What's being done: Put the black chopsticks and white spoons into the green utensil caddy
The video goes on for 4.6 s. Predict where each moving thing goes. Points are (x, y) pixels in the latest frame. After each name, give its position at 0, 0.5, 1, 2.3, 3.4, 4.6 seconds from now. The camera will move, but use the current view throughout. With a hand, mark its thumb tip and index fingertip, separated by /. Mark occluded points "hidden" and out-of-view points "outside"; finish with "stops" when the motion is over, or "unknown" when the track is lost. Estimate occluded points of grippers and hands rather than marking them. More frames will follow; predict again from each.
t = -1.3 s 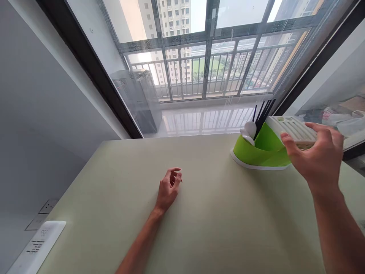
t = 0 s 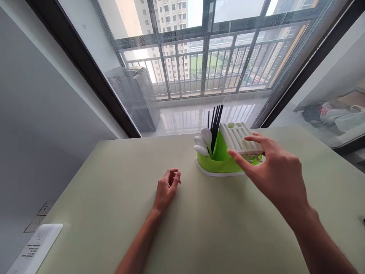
green utensil caddy: (229, 153) (219, 159) (213, 163) stops
bunch of black chopsticks: (216, 126) (201, 133) (194, 139) (192, 141) stops
bunch of white spoons: (204, 143) (190, 153) (182, 160) stops
left hand: (180, 173)/(181, 173) (181, 173)/(181, 173) (177, 172)/(176, 173) (176, 173)/(174, 175) (182, 133)/(176, 126) (203, 131)/(199, 133)
right hand: (232, 152)/(246, 139) (221, 162)/(232, 150) (217, 179)/(224, 161) (223, 189)/(220, 168) (244, 180)/(240, 148) (274, 175)/(268, 137)

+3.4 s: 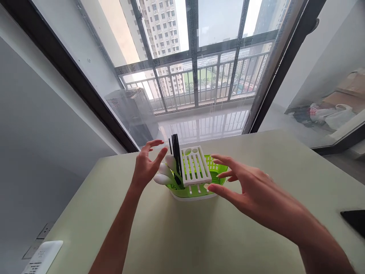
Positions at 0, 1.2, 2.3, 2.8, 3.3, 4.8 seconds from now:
bunch of black chopsticks: (177, 155) (178, 154) (159, 141) (132, 155) (117, 181) (103, 240)
left hand: (166, 148)/(163, 142) (184, 145)/(183, 146) (152, 126)/(152, 128) (110, 153)/(111, 149) (101, 184)/(104, 176) (123, 210)/(113, 214)
right hand: (211, 184)/(210, 157) (226, 178)/(223, 149) (225, 183)/(219, 154) (224, 188)/(216, 159) (221, 189)/(213, 162) (220, 189)/(213, 171)

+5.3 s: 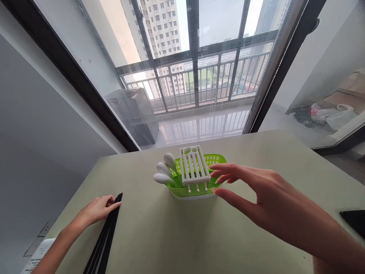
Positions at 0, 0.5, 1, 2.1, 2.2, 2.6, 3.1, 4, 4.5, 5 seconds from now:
bunch of black chopsticks: (106, 236) (114, 217) stops
bunch of white spoons: (165, 170) (165, 170) (165, 170) (169, 172) (168, 172) (167, 178) (170, 176) (166, 167) (138, 159) (120, 225)
left hand: (122, 202)/(111, 209) (140, 188)/(134, 167) (167, 174)/(163, 151) (171, 171)/(174, 164) (172, 173)/(173, 165) (176, 177)/(176, 173) (180, 171)/(178, 172) (157, 149)/(161, 160) (116, 138)/(121, 146) (138, 188)/(129, 199)
right hand: (219, 190)/(211, 172) (218, 197)/(208, 180) (217, 202)/(205, 184) (216, 205)/(207, 192) (216, 205)/(207, 192) (215, 205)/(205, 189) (216, 207)/(205, 189) (217, 207)/(205, 186) (217, 206)/(206, 187) (216, 210)/(206, 191)

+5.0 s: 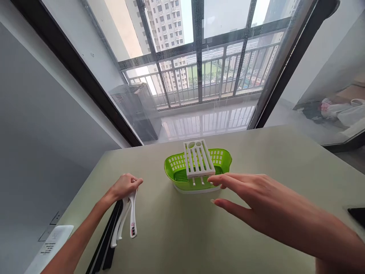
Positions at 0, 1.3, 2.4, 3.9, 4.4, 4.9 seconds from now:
green utensil caddy: (198, 167) (198, 167) (164, 154) (128, 160) stops
bunch of white spoons: (125, 213) (137, 218) stops
left hand: (142, 180)/(133, 190) (150, 183)/(145, 183) (159, 159)/(158, 147) (182, 226)/(178, 205) (189, 196)/(201, 191) (191, 179)/(205, 183)
right hand: (218, 201)/(208, 183) (221, 202)/(211, 183) (225, 204)/(216, 191) (217, 215)/(208, 196) (211, 215)/(202, 205) unknown

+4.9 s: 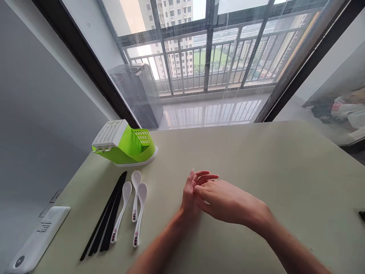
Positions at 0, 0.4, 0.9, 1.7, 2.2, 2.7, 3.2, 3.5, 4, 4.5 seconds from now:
left hand: (195, 170)/(209, 175) (191, 170)/(198, 174) (189, 168)/(197, 169) (193, 170)/(202, 170) (194, 170)/(202, 172) (194, 172)/(203, 173) (196, 172)/(207, 169) stops

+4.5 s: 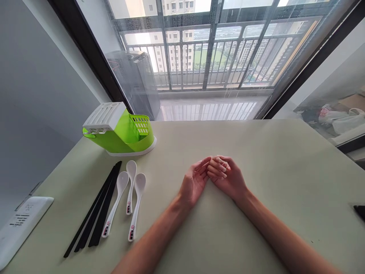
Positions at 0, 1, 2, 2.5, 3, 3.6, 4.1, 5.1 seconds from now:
left hand: (202, 162)/(212, 158) (201, 161)/(212, 158) (202, 161)/(211, 161) (201, 161)/(212, 161) (200, 162)/(209, 162) (147, 193)/(147, 184) (96, 213)/(78, 203) (106, 206)/(87, 196)

